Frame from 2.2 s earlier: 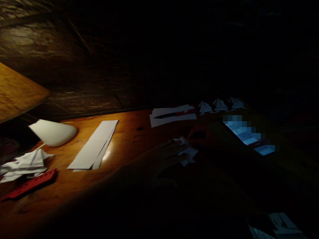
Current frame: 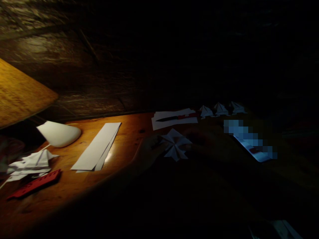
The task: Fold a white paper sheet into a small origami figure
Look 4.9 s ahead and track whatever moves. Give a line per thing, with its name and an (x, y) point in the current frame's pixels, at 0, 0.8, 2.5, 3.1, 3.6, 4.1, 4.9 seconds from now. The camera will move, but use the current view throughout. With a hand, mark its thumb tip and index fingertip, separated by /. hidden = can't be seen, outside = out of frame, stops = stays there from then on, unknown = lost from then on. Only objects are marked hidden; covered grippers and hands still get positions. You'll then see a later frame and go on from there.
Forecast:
white folded paper origami figure: (175, 144) (175, 141) (185, 160) (182, 158) (180, 157) (181, 157) (183, 159)
left hand: (171, 144)/(170, 142) (171, 143)/(171, 145) (175, 169)/(184, 157) (178, 169)/(184, 168) (174, 168)/(181, 170) stops
right hand: (183, 147)/(182, 140) (186, 142)/(183, 146) (186, 154)/(181, 148) (187, 166)/(183, 158) (187, 164)/(181, 162) (186, 165)/(184, 166) (185, 160)/(184, 160)

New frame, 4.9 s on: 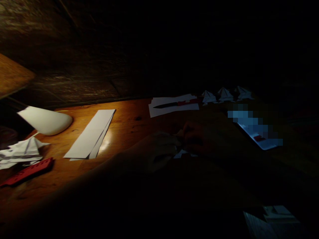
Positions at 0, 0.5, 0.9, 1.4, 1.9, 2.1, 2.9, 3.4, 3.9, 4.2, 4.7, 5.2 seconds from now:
left hand: (172, 156)/(179, 158) (171, 156)/(178, 158) (169, 155)/(179, 157) (167, 154)/(177, 157) (168, 156)/(182, 157) (169, 158)/(183, 157) (176, 166)/(182, 154) (168, 159)/(189, 156) (165, 156)/(187, 157) (165, 155)/(185, 157) stops
right hand: (184, 148)/(183, 148) (184, 148)/(182, 147) (183, 148)/(184, 146) (182, 148)/(182, 146) (182, 147)/(187, 145) (181, 146)/(187, 143) (188, 145)/(190, 143) (190, 146)/(189, 144) (189, 147)/(189, 144) (189, 148)/(187, 144) (188, 148)/(182, 141) (188, 149)/(181, 145)

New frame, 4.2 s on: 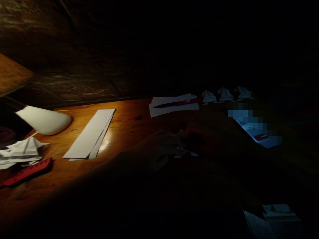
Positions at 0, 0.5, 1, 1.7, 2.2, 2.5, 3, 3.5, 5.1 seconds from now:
left hand: (166, 155)/(186, 156) (166, 154)/(185, 156) (167, 153)/(186, 156) (165, 154)/(183, 156) (176, 151)/(184, 153) (180, 149)/(185, 150) (181, 151)/(183, 152) (178, 146)/(178, 147) (183, 151)/(178, 147)
right hand: (190, 147)/(188, 144) (188, 147)/(182, 141) (188, 148)/(182, 145) (182, 145)/(180, 145) (187, 146)/(182, 141) (190, 146)/(182, 141) (184, 147)/(184, 142) (178, 145)/(176, 138) unknown

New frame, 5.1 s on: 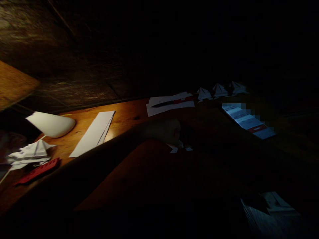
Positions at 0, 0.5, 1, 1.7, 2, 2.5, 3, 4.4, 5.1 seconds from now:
left hand: (179, 148)/(175, 143) (180, 149)/(181, 142) (174, 149)/(174, 145) (176, 148)/(178, 143) (177, 148)/(179, 145) (177, 152)/(180, 146) (177, 151)/(181, 145) (173, 152)/(183, 147) (174, 153)/(179, 151)

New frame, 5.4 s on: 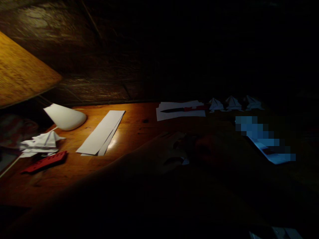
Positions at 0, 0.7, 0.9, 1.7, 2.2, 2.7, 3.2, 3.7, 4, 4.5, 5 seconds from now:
white folded paper origami figure: (185, 154) (185, 154) (185, 155) (187, 151) (186, 155) (184, 151) (187, 149) (188, 148) (188, 148) (188, 146) (189, 144)
right hand: (196, 155)/(197, 156) (194, 148)/(199, 150) (194, 147)/(198, 149) (199, 158)/(191, 156) (196, 151)/(194, 142) (196, 147)/(200, 148) (199, 155)/(193, 153) (198, 151)/(192, 152) (202, 154)/(192, 152) (198, 152)/(191, 153) (198, 152)/(191, 152)

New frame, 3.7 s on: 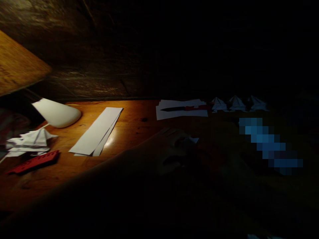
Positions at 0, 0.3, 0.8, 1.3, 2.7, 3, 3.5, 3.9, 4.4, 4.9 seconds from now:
white folded paper origami figure: (188, 150) (189, 149) (189, 147) (190, 146) (188, 145) (191, 143) (192, 143) (191, 143) (189, 145) (188, 149)
left hand: (179, 165)/(185, 161) (179, 164)/(187, 160) (178, 165)/(186, 161) (177, 165)/(184, 161) (180, 164)/(189, 160) (179, 165)/(189, 160) (180, 164)/(195, 153) (180, 165)/(197, 152) (179, 165)/(198, 152) (179, 164)/(196, 144)
right hand: (199, 153)/(193, 154) (203, 156)/(193, 154) (199, 154)/(192, 154) (200, 154)/(191, 154) (200, 158)/(192, 151) (201, 160)/(194, 158) (203, 163)/(195, 161) (207, 178)/(190, 160) (201, 178)/(192, 158) (202, 180)/(193, 158)

